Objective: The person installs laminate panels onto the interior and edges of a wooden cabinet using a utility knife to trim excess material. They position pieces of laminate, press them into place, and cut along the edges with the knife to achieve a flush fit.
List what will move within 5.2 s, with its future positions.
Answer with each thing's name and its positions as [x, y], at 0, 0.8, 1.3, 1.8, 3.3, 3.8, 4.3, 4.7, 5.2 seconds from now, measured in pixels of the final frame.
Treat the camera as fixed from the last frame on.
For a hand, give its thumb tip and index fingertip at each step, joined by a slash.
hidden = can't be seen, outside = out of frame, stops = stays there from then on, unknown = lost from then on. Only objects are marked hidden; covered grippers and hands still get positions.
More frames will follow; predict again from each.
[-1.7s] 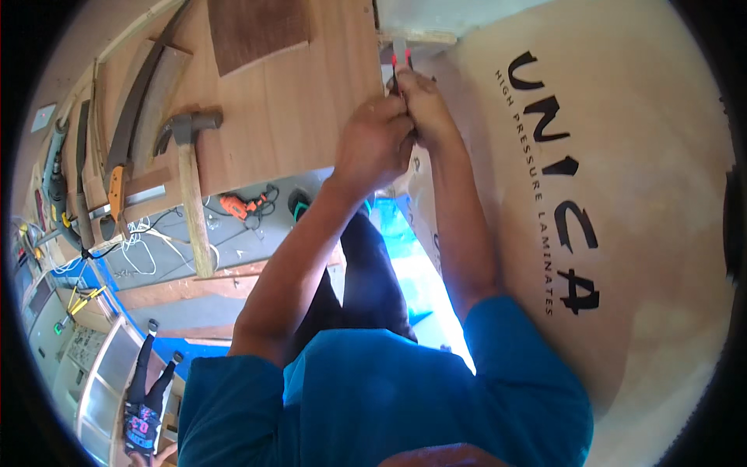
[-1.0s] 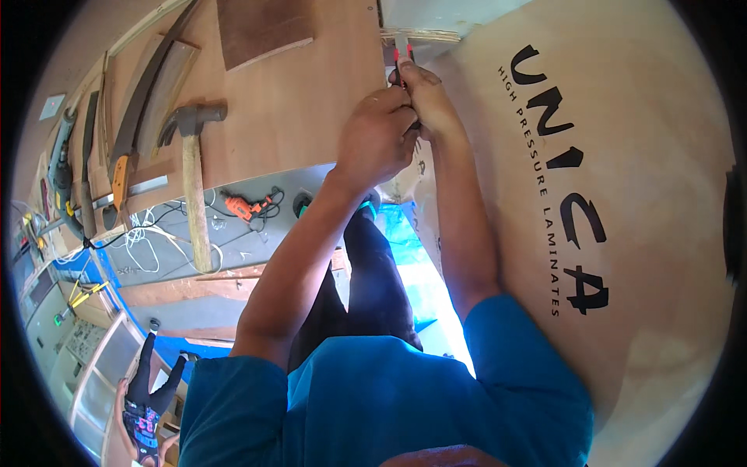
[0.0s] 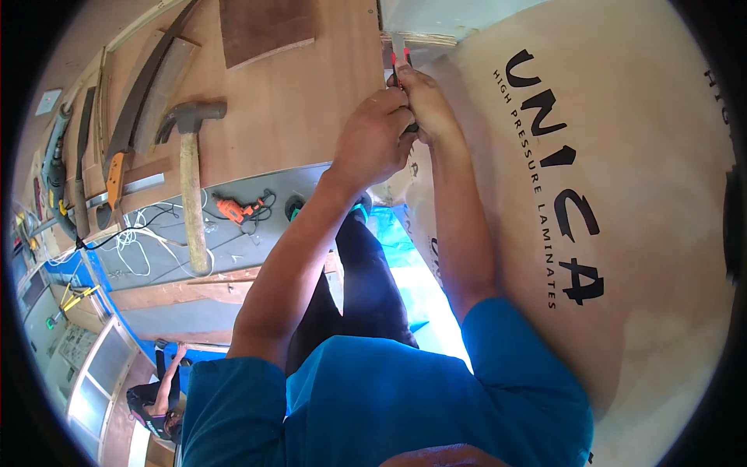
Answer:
red and black utility knife: [404, 77] [399, 80] [399, 80] [395, 76] [277, 203] [292, 231] [307, 233] [320, 229] [430, 118]
left hand: [410, 134]/[409, 127] [408, 132]/[411, 121] [409, 134]/[411, 123] [406, 130]/[408, 121] [298, 212]/[296, 197] [312, 243]/[308, 230] [323, 246]/[320, 233] [338, 243]/[336, 227] [427, 146]/[412, 119]
right hand: [401, 64]/[389, 83] [396, 64]/[383, 87] [397, 62]/[384, 87] [386, 63]/[376, 85] [409, 67]/[399, 40] [404, 74]/[390, 50] [403, 59]/[400, 36] [402, 89]/[398, 83] [441, 96]/[419, 99]

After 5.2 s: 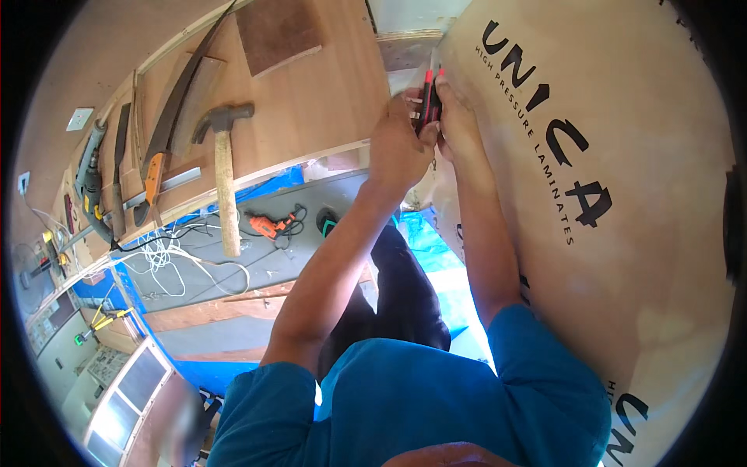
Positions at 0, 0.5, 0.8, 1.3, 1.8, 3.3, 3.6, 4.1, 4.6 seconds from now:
red and black utility knife: [430, 98] [406, 74] [402, 74] [399, 74] [392, 72] [392, 71] [397, 69] stops
left hand: [430, 122]/[413, 101] [416, 118]/[412, 88] [415, 118]/[410, 93] [407, 118]/[407, 102] stops
right hand: [435, 79]/[418, 85] [403, 59]/[394, 65] [395, 59]/[390, 69] [395, 58]/[391, 67] [384, 63]/[380, 74] [386, 64]/[389, 71] [392, 58]/[393, 67] stops

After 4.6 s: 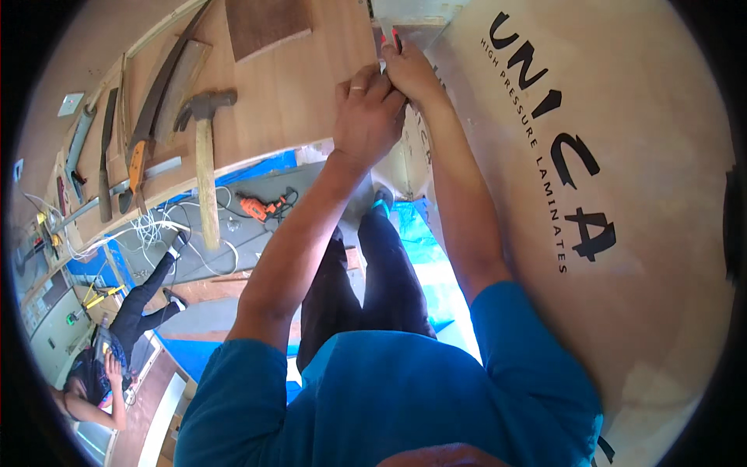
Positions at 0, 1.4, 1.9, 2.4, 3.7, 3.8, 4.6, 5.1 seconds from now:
red and black utility knife: [394, 56] [389, 53] [410, 56] [389, 57] [193, 81] [159, 85] [207, 28] [207, 28]
light brown plywood panel: [181, 89] [181, 89] [181, 89] [181, 89] [181, 89] [181, 89] [181, 89] [185, 105]
thin wooden strip: [123, 105] [123, 105] [123, 105] [123, 105] [123, 105] [123, 105] [133, 95] [133, 94]
left hand: [398, 106]/[402, 92] [400, 102]/[401, 93] [399, 107]/[404, 96] [399, 109]/[403, 95] [227, 116]/[213, 113] [189, 105]/[177, 104] [170, 77]/[173, 83] [163, 91]/[161, 92]
right hand: [387, 45]/[390, 51] [383, 44]/[383, 54] [398, 46]/[397, 55] [389, 47]/[388, 56] [282, 26]/[291, 23] [260, 38]/[267, 28] [173, 164]/[180, 117] [188, 153]/[183, 118]

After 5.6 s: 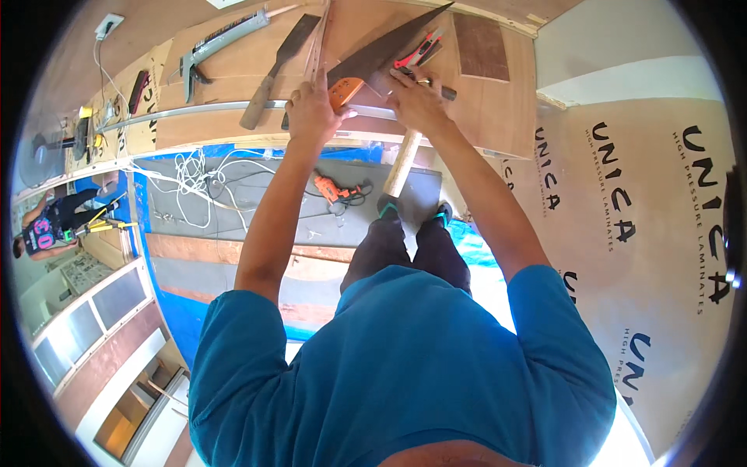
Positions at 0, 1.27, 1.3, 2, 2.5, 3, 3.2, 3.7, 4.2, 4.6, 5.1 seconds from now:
handsaw with orange handle: [369, 60] [278, 58] [276, 57] [294, 42] stops
light brown plywood panel: [389, 72] [380, 55] [379, 54] [509, 92] [548, 149] [550, 134] [548, 130] [546, 129] [543, 129] stops
thin wooden strip: [317, 47] [316, 69] stops
left hand: [352, 112]/[321, 68] [235, 114]/[229, 95] [235, 109]/[228, 90] [468, 111]/[467, 102] [528, 167]/[529, 161] [530, 149]/[536, 127] [534, 144]/[536, 116] [529, 138]/[532, 108] [528, 124]/[534, 99] [554, 126]/[562, 114] [534, 120]/[537, 104]
right hand: [393, 101]/[391, 78] [394, 59]/[418, 27] [396, 56]/[421, 25] [579, 74]/[566, 58] [550, 189]/[543, 179] [553, 157]/[552, 152] [552, 153]/[551, 149] [537, 144]/[542, 139] [538, 144]/[532, 140] [549, 153]/[536, 148] [548, 150]/[540, 147]

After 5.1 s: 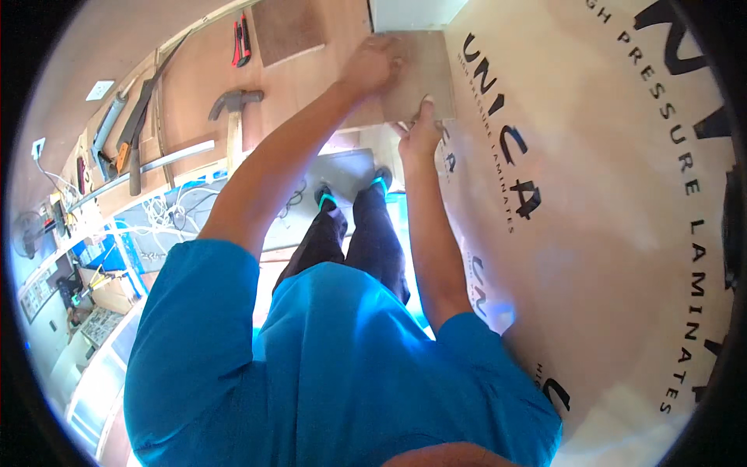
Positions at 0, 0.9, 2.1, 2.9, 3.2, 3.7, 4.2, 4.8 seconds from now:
left hand: [396, 68]/[399, 47] [382, 77]/[376, 54] [419, 68]/[426, 42] [409, 63]/[423, 44] [411, 60]/[423, 44] [386, 80]/[392, 53] [289, 233]/[288, 208] [255, 234]/[251, 212]
right hand: [428, 99]/[424, 97] [426, 98]/[422, 98] [430, 99]/[416, 93] [400, 110]/[402, 109] [402, 111]/[398, 114] [420, 114]/[399, 114] [398, 116]/[397, 118] [388, 103]/[404, 104]

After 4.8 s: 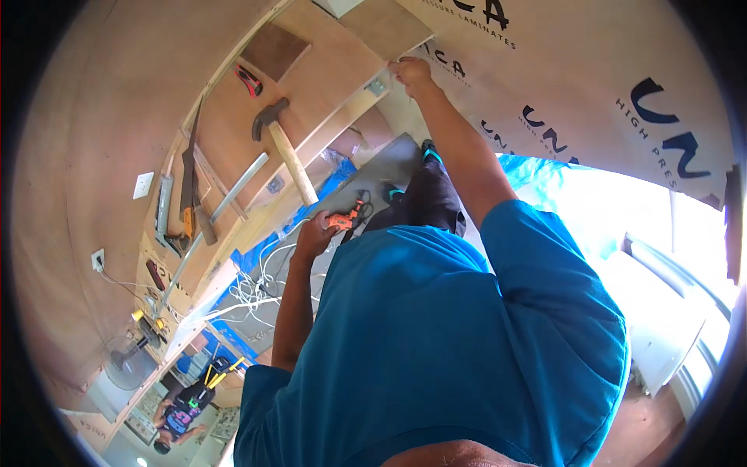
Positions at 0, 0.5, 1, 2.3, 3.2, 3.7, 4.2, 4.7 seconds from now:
light brown plywood panel: [386, 26] [386, 26] [386, 26] [386, 26] [384, 27] [420, 63] [417, 47] hidden
claw hammer with wooden handle: [287, 149] [287, 149] [308, 88] [302, 78] stops
left hand: [339, 229]/[327, 213] [331, 248]/[324, 242] [376, 100]/[366, 82] [397, 257]/[395, 258] [370, 231]/[368, 235] [307, 200]/[305, 200] [357, 169]/[363, 169] [413, 205]/[395, 202]
right hand: [384, 64]/[397, 60] [448, 167]/[458, 174] [490, 217]/[489, 217] [513, 180]/[512, 183] [427, 39]/[421, 47] [463, 75]/[457, 75] [458, 61]/[451, 65] [449, 157]/[457, 157]

